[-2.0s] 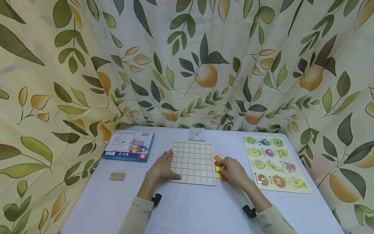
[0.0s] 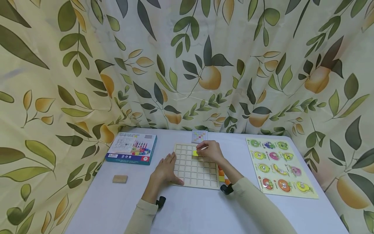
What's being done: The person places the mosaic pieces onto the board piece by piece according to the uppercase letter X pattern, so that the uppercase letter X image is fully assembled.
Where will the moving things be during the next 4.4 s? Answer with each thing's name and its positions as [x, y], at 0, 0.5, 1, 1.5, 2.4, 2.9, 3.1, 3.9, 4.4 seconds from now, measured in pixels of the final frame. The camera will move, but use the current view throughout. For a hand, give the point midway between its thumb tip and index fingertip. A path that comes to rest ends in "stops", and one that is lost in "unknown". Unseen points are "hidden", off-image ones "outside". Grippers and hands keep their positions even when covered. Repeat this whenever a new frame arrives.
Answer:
yellow square mosaic tile: [195, 153] [187, 152] [184, 151] stops
yellow square mosaic tile: [221, 179] [221, 179] [221, 179] [221, 179] [221, 179] [222, 179] [222, 178] [220, 171] [209, 165]
right hand: [203, 150] [195, 148] [191, 149] [197, 150] [226, 167] [228, 179] [228, 178] [227, 168] [217, 161]

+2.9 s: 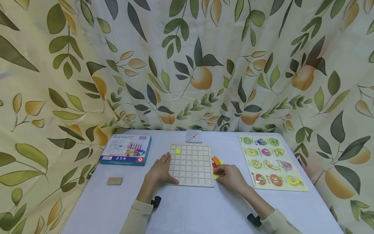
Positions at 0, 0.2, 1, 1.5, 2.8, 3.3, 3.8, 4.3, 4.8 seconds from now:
yellow square mosaic tile: [216, 176] [216, 176] [214, 169] [203, 163] [183, 156] stops
right hand: [222, 176] [222, 175] [221, 166] [211, 159] [190, 153] [190, 154] [203, 151] [217, 160] [222, 163]

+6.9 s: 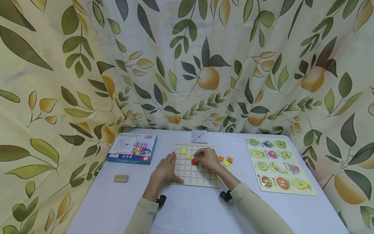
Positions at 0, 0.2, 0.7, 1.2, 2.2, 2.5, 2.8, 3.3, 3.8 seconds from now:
yellow square mosaic tile: [227, 171] [227, 171] [227, 171] [227, 171] [228, 170] [227, 169] [223, 166] [212, 167] [202, 167]
right hand: [201, 158] [201, 159] [208, 158] [227, 161] [234, 170] [236, 166] [231, 164] [220, 164] [210, 164]

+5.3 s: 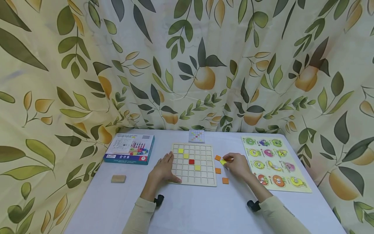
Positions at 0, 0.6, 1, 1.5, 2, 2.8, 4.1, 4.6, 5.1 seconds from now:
yellow square mosaic tile: [224, 162] [221, 162] [221, 163] [213, 166] [205, 172] stops
orange square mosaic tile: [218, 158] [218, 158] [218, 158] [218, 158] [218, 158] [218, 158] [217, 157] [213, 153] [207, 152]
right hand: [230, 161] [228, 161] [230, 160] [221, 162] [212, 168] [214, 168] [226, 153] [221, 150] [216, 148]

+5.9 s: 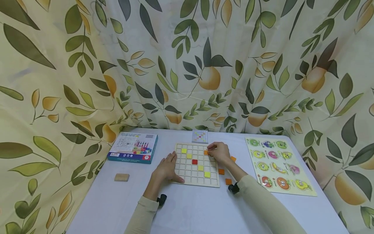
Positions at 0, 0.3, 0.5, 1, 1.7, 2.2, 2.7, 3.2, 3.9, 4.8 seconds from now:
orange square mosaic tile: [233, 159] [233, 159] [233, 159] [234, 159] [235, 159] [230, 157] [221, 154] [211, 155] [200, 157] [201, 157]
right hand: [214, 150] [217, 150] [221, 150] [236, 155] [242, 156] [238, 154] [230, 151] [218, 151] [208, 153] [217, 155]

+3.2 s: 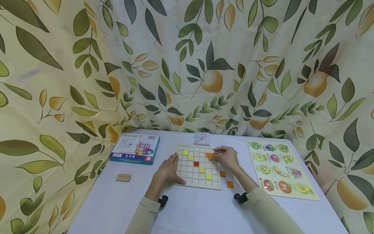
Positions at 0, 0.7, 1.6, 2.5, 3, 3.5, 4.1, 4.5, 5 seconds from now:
orange square mosaic tile: [213, 157] [202, 158] [202, 159] [202, 159] [202, 159] [202, 159] [202, 159] hidden hidden
orange square mosaic tile: [223, 174] [223, 174] [223, 174] [223, 174] [224, 172] [218, 167] [205, 165] [198, 166] [192, 167]
right hand: [220, 153] [210, 154] [219, 157] [230, 172] [231, 169] [225, 163] [212, 161] [205, 162] [199, 162]

